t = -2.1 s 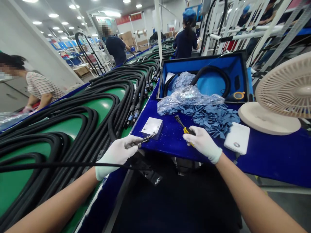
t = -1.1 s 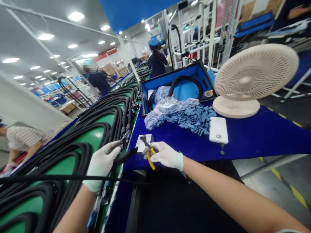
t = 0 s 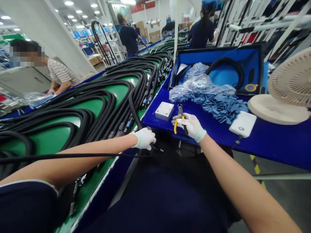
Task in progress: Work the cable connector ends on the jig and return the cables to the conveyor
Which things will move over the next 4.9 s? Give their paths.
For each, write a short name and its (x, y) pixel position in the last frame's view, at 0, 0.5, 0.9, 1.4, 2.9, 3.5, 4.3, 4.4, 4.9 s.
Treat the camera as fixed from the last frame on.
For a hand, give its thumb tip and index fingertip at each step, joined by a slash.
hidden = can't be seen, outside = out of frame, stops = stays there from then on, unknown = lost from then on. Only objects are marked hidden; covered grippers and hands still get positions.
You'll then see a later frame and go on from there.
yellow-handled pliers: (180, 119) (176, 112) (167, 117) (175, 115) (175, 118) (189, 113) (195, 117) stops
black corrugated cable with connector: (133, 110) (122, 107) (133, 98) (139, 97) (141, 96) (142, 94) (147, 96) (145, 96) (139, 86)
left hand: (150, 148)/(151, 145) (138, 120)/(141, 117) (155, 108)/(155, 105) (163, 107)/(164, 104) (171, 103)/(173, 100) (174, 97)/(172, 94) (179, 118)/(185, 110) (179, 119)/(183, 101) (156, 96)/(156, 95)
right hand: (178, 123)/(177, 119) (177, 122)/(170, 112) (172, 125)/(159, 119) (171, 121)/(162, 113) (175, 122)/(174, 117) (186, 123)/(186, 110) (181, 122)/(180, 112) (181, 122)/(181, 112) (185, 117)/(184, 114)

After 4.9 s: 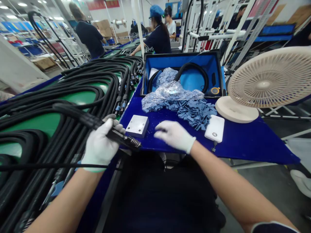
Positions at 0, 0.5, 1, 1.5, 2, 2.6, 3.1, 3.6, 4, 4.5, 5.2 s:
yellow-handled pliers: (171, 134) (171, 134) (171, 134) (171, 134) (171, 134) (171, 134) (171, 134) (171, 134) (162, 133) (150, 133) (143, 136)
black corrugated cable with connector: (78, 115) (89, 66) (94, 70) (97, 72) (84, 79) (63, 140) (84, 124) hidden hidden hidden hidden
black corrugated cable with connector: hidden hidden hidden hidden hidden (50, 147) (71, 133) (66, 120) (91, 124) (94, 113) (93, 113)
small blue plastic clip: hidden hidden (168, 108) (127, 117) (116, 119) (64, 181) (89, 158) hidden hidden hidden hidden
left hand: (115, 120)/(116, 117) (125, 101)/(124, 98) (126, 104)/(125, 102) (124, 104)/(125, 102) (105, 102)/(109, 104) (53, 172)/(52, 161) (75, 162)/(76, 155) unknown
right hand: (159, 136)/(158, 132) (178, 119)/(177, 116) (164, 113)/(163, 111) (129, 120)/(131, 122) (123, 124)/(130, 125) (129, 125)/(129, 125) (128, 125)/(128, 125) (111, 164)/(106, 147) (147, 138)/(154, 140) (155, 139)/(150, 137) (149, 141)/(142, 140)

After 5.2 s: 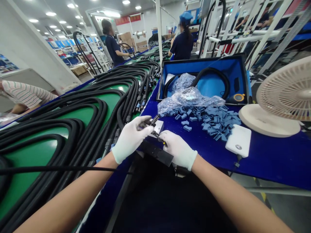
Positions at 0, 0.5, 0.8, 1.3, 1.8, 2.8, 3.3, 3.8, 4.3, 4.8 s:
yellow-handled pliers: (161, 140) (162, 138) (166, 138) (183, 142) stops
black corrugated cable with connector: (120, 115) (123, 116) (122, 115) (125, 116) (123, 119) (127, 82) (136, 83) (138, 82) (123, 108) (107, 134)
small blue plastic clip: hidden hidden hidden hidden hidden (186, 126) (165, 120) (145, 120) (118, 153) (89, 185)
left hand: (153, 128)/(152, 118) (156, 124)/(158, 119) (155, 122)/(156, 116) (162, 140)/(167, 134) (162, 144)/(169, 121) (145, 104)/(144, 102) (149, 108)/(147, 107) (149, 108)/(150, 107) unknown
right hand: (166, 146)/(159, 144) (162, 143)/(162, 142) (171, 142)/(165, 136) (166, 145)/(166, 132) (166, 148)/(162, 131) (187, 130)/(183, 124) (164, 125)/(164, 125) (144, 124)/(150, 126) (147, 129)/(148, 129) (147, 131)/(146, 131)

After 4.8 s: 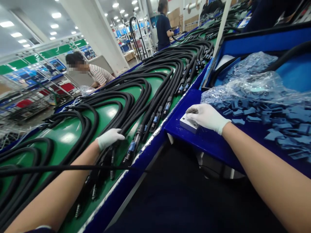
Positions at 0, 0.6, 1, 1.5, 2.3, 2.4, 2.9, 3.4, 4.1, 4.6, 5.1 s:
yellow-handled pliers: (267, 138) (267, 138) (239, 128) (229, 129) (217, 128) (216, 129) (219, 127) (248, 136) stops
black corrugated cable with connector: (130, 118) (143, 86) (159, 104) (167, 93) (170, 92) (170, 93) (169, 93) (171, 97) (168, 98) (178, 59) (192, 49)
left hand: (125, 136)/(126, 133) (151, 106)/(146, 96) (184, 127)/(187, 126) (202, 112)/(200, 109) (216, 108)/(214, 107) (217, 110)/(214, 106) (215, 108)/(213, 108) (218, 131)/(229, 128) (217, 132)/(219, 115) (192, 85)/(191, 85) (202, 89)/(200, 86)
right hand: (188, 116)/(187, 116) (166, 149)/(162, 133) (222, 141)/(233, 140) (218, 141)/(206, 132) (212, 135)/(209, 125) (211, 135)/(208, 128) (226, 136)/(219, 129) (221, 140)/(223, 125) (225, 140)/(228, 122) (243, 120)/(243, 118) (223, 116)/(217, 113)

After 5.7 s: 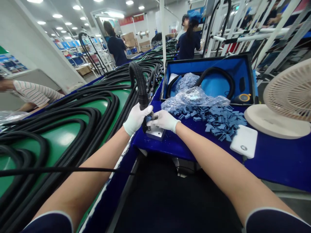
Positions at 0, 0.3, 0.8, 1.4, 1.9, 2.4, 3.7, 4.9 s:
yellow-handled pliers: (190, 137) (190, 137) (190, 137) (190, 137) (182, 133) (173, 134) (194, 134) (194, 134)
black corrugated cable with connector: (139, 78) (91, 116) (104, 137) hidden hidden hidden hidden hidden
black corrugated cable with connector: hidden hidden hidden (111, 115) (119, 123) (123, 116) (126, 112) (124, 123)
small blue plastic clip: (149, 118) (78, 160) (83, 189) hidden hidden hidden hidden hidden
left hand: (153, 106)/(152, 105) (92, 135)/(95, 133) unknown
right hand: (148, 124)/(152, 125) (152, 125)/(151, 124) (149, 128)/(148, 127) (146, 162)/(137, 152) (187, 141)/(188, 140) (172, 146)/(166, 142) (175, 148)/(175, 131) (177, 151)/(179, 139)

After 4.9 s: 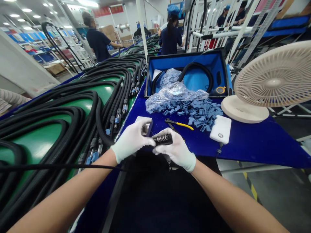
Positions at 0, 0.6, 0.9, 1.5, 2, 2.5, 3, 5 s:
yellow-handled pliers: (177, 126) (177, 126) (177, 126) (177, 126) (177, 126) (177, 126) (177, 126) (158, 135)
black corrugated cable with connector: (100, 126) (93, 84) (106, 80) (113, 80) (111, 80) (68, 147) hidden hidden
black corrugated cable with connector: hidden hidden hidden hidden hidden (45, 160) (10, 147) hidden
small blue plastic clip: hidden hidden hidden (135, 116) (131, 118) (51, 213) hidden hidden
left hand: (155, 144)/(154, 127) (122, 102)/(119, 100) (130, 101)/(127, 97) (132, 105)/(132, 102) (126, 103)/(127, 104) (51, 190)/(55, 182) (13, 164)/(26, 156) unknown
right hand: (158, 149)/(160, 137) (167, 116)/(166, 114) (165, 116)/(166, 113) (136, 121)/(133, 120) (128, 123)/(136, 124) (132, 127)/(134, 127) (105, 169)/(98, 152) (161, 139)/(156, 136)

